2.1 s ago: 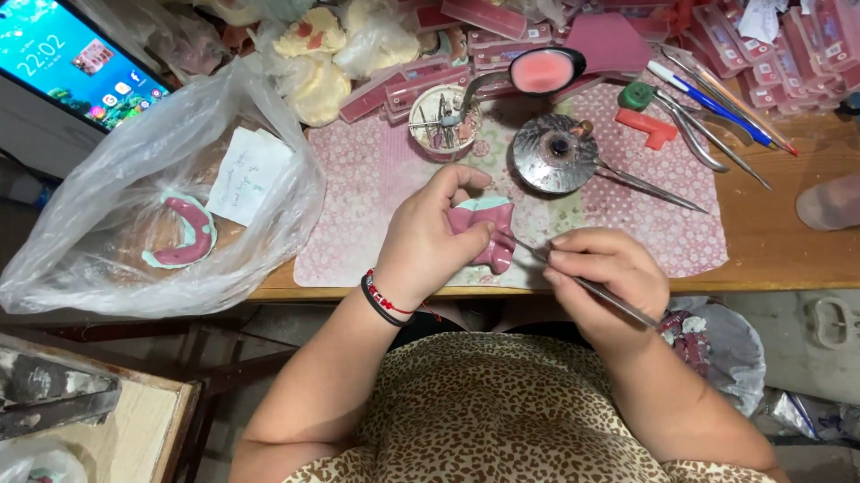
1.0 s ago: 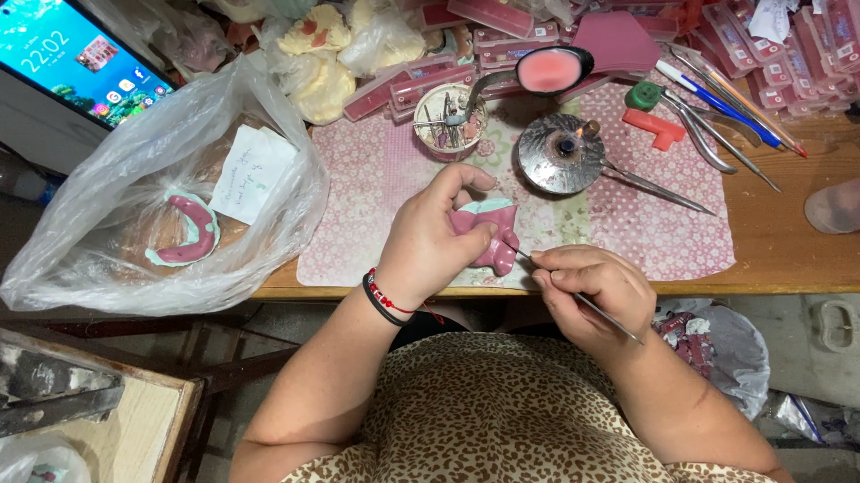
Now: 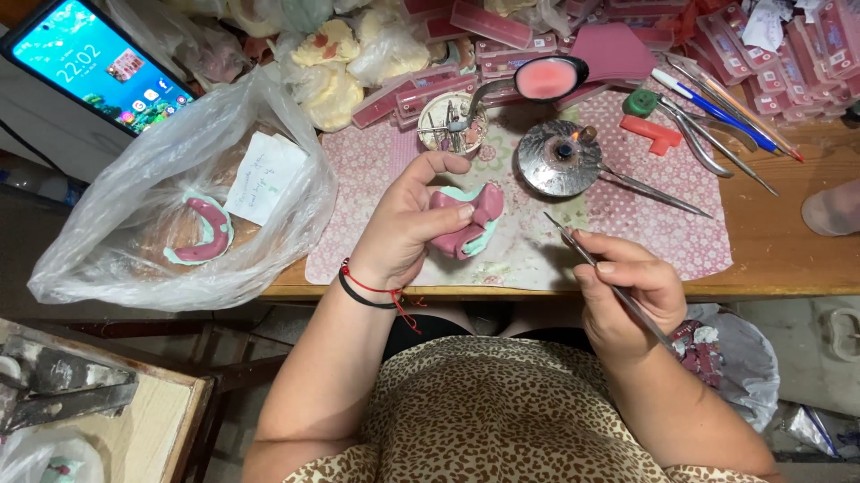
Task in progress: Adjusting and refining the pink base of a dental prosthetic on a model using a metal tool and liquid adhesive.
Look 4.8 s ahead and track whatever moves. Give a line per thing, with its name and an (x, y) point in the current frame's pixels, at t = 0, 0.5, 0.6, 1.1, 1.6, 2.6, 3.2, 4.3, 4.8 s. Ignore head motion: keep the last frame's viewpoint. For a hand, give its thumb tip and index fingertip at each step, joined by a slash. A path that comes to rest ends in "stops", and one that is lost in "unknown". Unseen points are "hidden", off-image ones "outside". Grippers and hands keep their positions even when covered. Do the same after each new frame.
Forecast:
dental model with pink wax base: (469, 217) (481, 214) (483, 214) (482, 214) (478, 217) (512, 244) (511, 273) (521, 265) (517, 266)
metal scalpel: (609, 280) (574, 298) (569, 297) (561, 292) (566, 291) (579, 236) (611, 261) (624, 274) (660, 288)
left hand: (475, 210)/(463, 166) (484, 211)/(468, 165) (483, 209)/(469, 166) (483, 207)/(468, 167) (476, 206)/(460, 167) (510, 251)/(504, 223) (510, 272)/(501, 239) (535, 280)/(531, 236) (533, 276)/(523, 243)
right hand: (576, 269)/(599, 275) (525, 276)/(548, 287) (523, 275)/(544, 284) (519, 269)/(538, 280) (523, 268)/(542, 281) (525, 260)/(561, 227) (537, 299)/(571, 260) (547, 273)/(593, 269) (649, 294)/(627, 224)

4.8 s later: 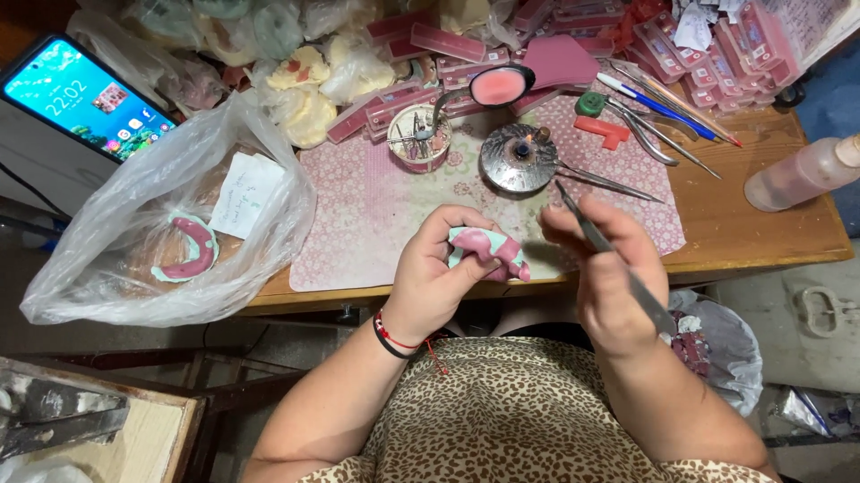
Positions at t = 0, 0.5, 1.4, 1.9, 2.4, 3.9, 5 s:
dental model with pink wax base: (486, 251) (491, 258) (486, 255) (487, 253) (488, 249) (480, 263) (490, 276)
metal scalpel: (613, 258) (606, 318) (601, 318) (602, 320) (620, 296) (628, 301) (616, 322)
left hand: (502, 259)/(490, 230) (504, 266)/(494, 239) (493, 257)/(482, 232) (496, 257)/(485, 231) (499, 251)/(485, 233) (483, 259)/(475, 244) (508, 285)/(514, 247)
right hand: (601, 262)/(580, 204) (534, 294)/(565, 304) (534, 290)/(557, 301) (543, 297)/(567, 304) (563, 271)/(589, 279) (570, 280)/(596, 287) (552, 297)/(576, 298)

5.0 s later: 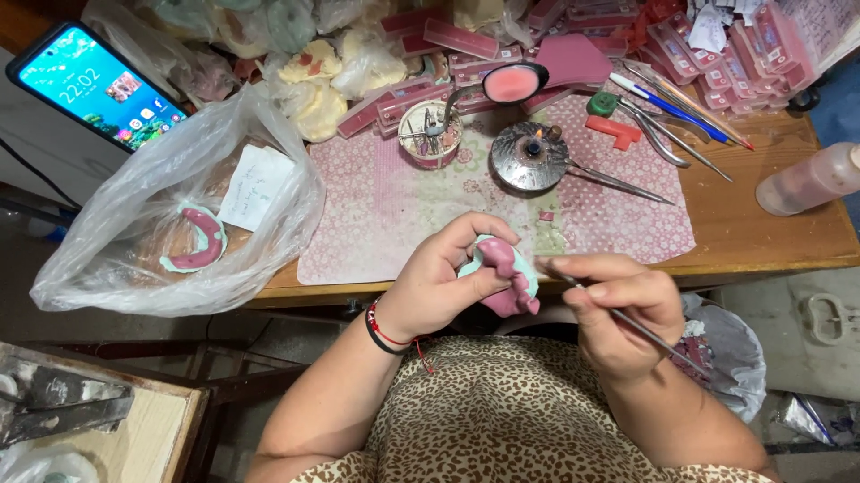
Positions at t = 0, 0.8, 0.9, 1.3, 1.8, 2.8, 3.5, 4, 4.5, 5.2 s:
dental model with pink wax base: (501, 272) (513, 265) (508, 260) (495, 246) (491, 238) (508, 250) (522, 258) (517, 265) (513, 268) (516, 275)
metal scalpel: (629, 322) (824, 231) (816, 224) (769, 275) (618, 309) (828, 241) (707, 316) (647, 331) (635, 329) (643, 338)
plastic squeeze torch bottle: (814, 180) (829, 176) (819, 175) (765, 219) (572, 285) (825, 190) (815, 179) stops
left hand: (520, 282)/(526, 244) (515, 259)/(516, 238) (509, 265)/(529, 234) (505, 233)/(503, 195) (480, 210)/(470, 168) (510, 252)/(516, 217) (530, 261)/(548, 228) (524, 265)/(539, 235) (521, 267)/(537, 239) (528, 276)/(540, 239)
right hand: (564, 295)/(588, 297) (771, 192)/(858, 214) (775, 185)/(845, 208) (720, 238)/(791, 245) (551, 311)/(612, 306) (769, 204)/outside (700, 309)/(690, 259) (581, 315)/(614, 311) (571, 315)/(597, 313) (576, 317)/(607, 323)

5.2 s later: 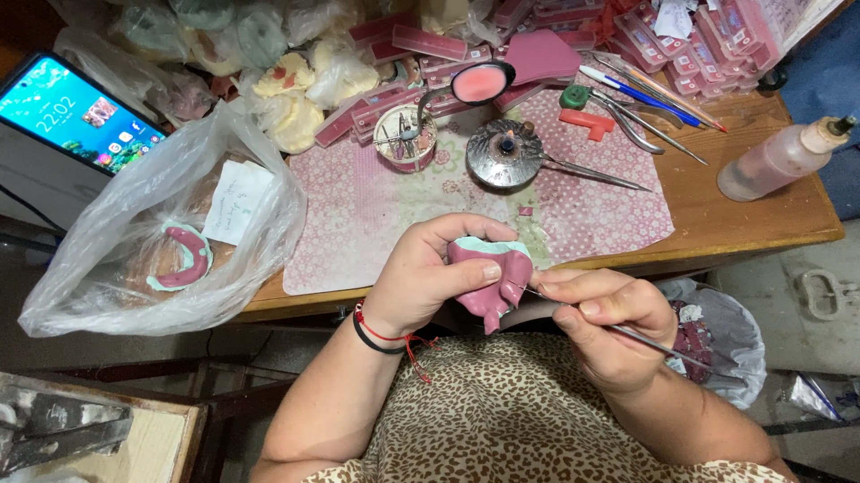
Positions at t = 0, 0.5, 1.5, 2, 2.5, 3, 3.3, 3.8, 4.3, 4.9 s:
dental model with pink wax base: (492, 275) (493, 278) (496, 260) (498, 253) (495, 259) (491, 272) (496, 288) (499, 305) (507, 271) (514, 276)
metal scalpel: (618, 330) (631, 330) (560, 346) (555, 341) (565, 342) (601, 330) (630, 310) (642, 309) (599, 305) (815, 299)
left hand: (502, 275)/(513, 238) (500, 275)/(508, 240) (500, 263)/(488, 245) (491, 255)/(476, 240) (494, 258)/(481, 239) (496, 266)/(483, 248) (498, 284)/(487, 257) (502, 303)/(498, 276) (509, 267)/(510, 248) (509, 268)/(515, 245)
right hand: (553, 313)/(583, 318) (563, 313)/(592, 315) (515, 296)/(542, 314) (508, 285)/(528, 307) (511, 288)/(529, 307) (530, 302)/(550, 302) (547, 308)/(568, 300) (559, 315)/(591, 317) (530, 278)/(568, 273) (735, 249)/(809, 254)

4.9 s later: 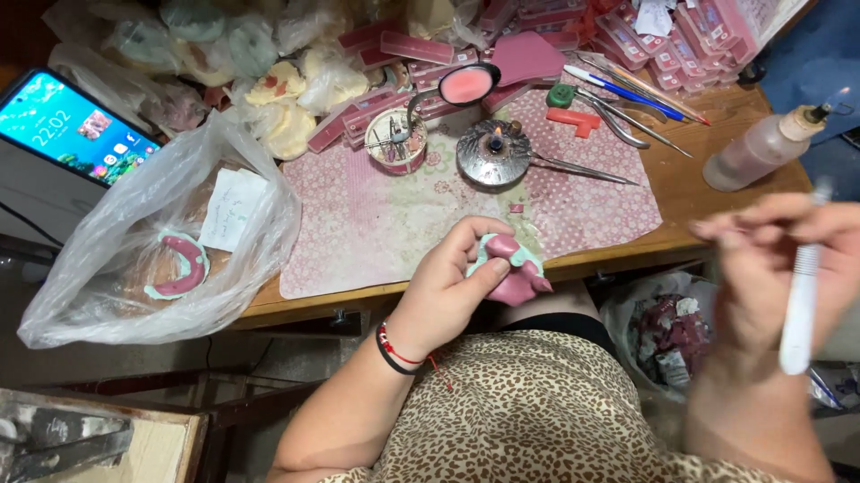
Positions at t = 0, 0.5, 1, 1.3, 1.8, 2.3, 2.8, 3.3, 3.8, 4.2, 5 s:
dental model with pink wax base: (509, 268) (504, 254) (490, 241) (491, 224) (487, 224) (484, 245) (492, 253) (500, 257) (496, 258) (499, 261) (495, 273)
metal scalpel: (805, 279) (854, 297) (773, 209) (648, 280) (611, 288) (659, 276) (784, 200) (684, 298) (634, 321) (623, 317) (632, 303)
plastic squeeze torch bottle: (761, 150) (761, 150) (757, 151) (601, 236) (560, 247) (612, 228) (769, 150) stops
left hand: (504, 261)/(509, 238) (517, 263)/(506, 239) (497, 234)/(485, 214) (477, 232)/(487, 190) (476, 233)/(480, 192) (487, 240)/(485, 208) (502, 252)/(496, 228) (508, 254)/(501, 229) (502, 255)/(492, 229) (506, 261)/(497, 239) (505, 273)/(509, 242)
right hand: (725, 234)/(796, 235) (806, 240)/(855, 254) (715, 166)/(794, 170) (573, 277)/(644, 249) (546, 268)/(611, 273) (579, 252)/(646, 248) (732, 163)/(809, 166) (649, 283)/(638, 258) (575, 311)/(590, 290) (557, 307)/(585, 300) (561, 304)/(584, 301)

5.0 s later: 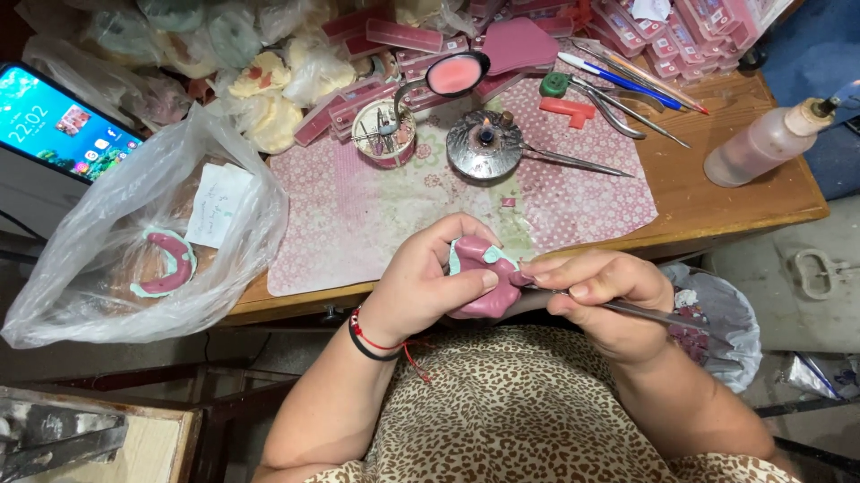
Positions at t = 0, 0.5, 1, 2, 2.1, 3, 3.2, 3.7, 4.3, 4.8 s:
dental model with pink wax base: (484, 275) (481, 285) (481, 280) (488, 274) (488, 274) (486, 283) (488, 286) (492, 276) (507, 253) (482, 228)
metal scalpel: (621, 307) (609, 307) (601, 298) (565, 339) (565, 339) (649, 309) (584, 313) (800, 302) (800, 220) (668, 285)
plastic squeeze torch bottle: (763, 145) (763, 145) (763, 145) (763, 145) (763, 145) (763, 145) (763, 145) (763, 145) (776, 144) (628, 233)
left hand: (493, 275)/(498, 243) (497, 288)/(506, 255) (504, 291)/(509, 258) (508, 268)/(494, 249) (510, 270)/(495, 249) (489, 278)/(484, 258) (510, 278)/(491, 262) (497, 279)/(491, 244) (506, 258)/(508, 239) (461, 233)/(469, 216)
right hand: (550, 308)/(573, 305) (555, 314)/(580, 306) (554, 298)/(581, 296) (516, 288)/(535, 307) (516, 288)/(535, 306) (570, 280)/(565, 267) (517, 276)/(561, 288) (746, 255)/(795, 253) (742, 173)/(829, 176) (588, 272)/(659, 248)

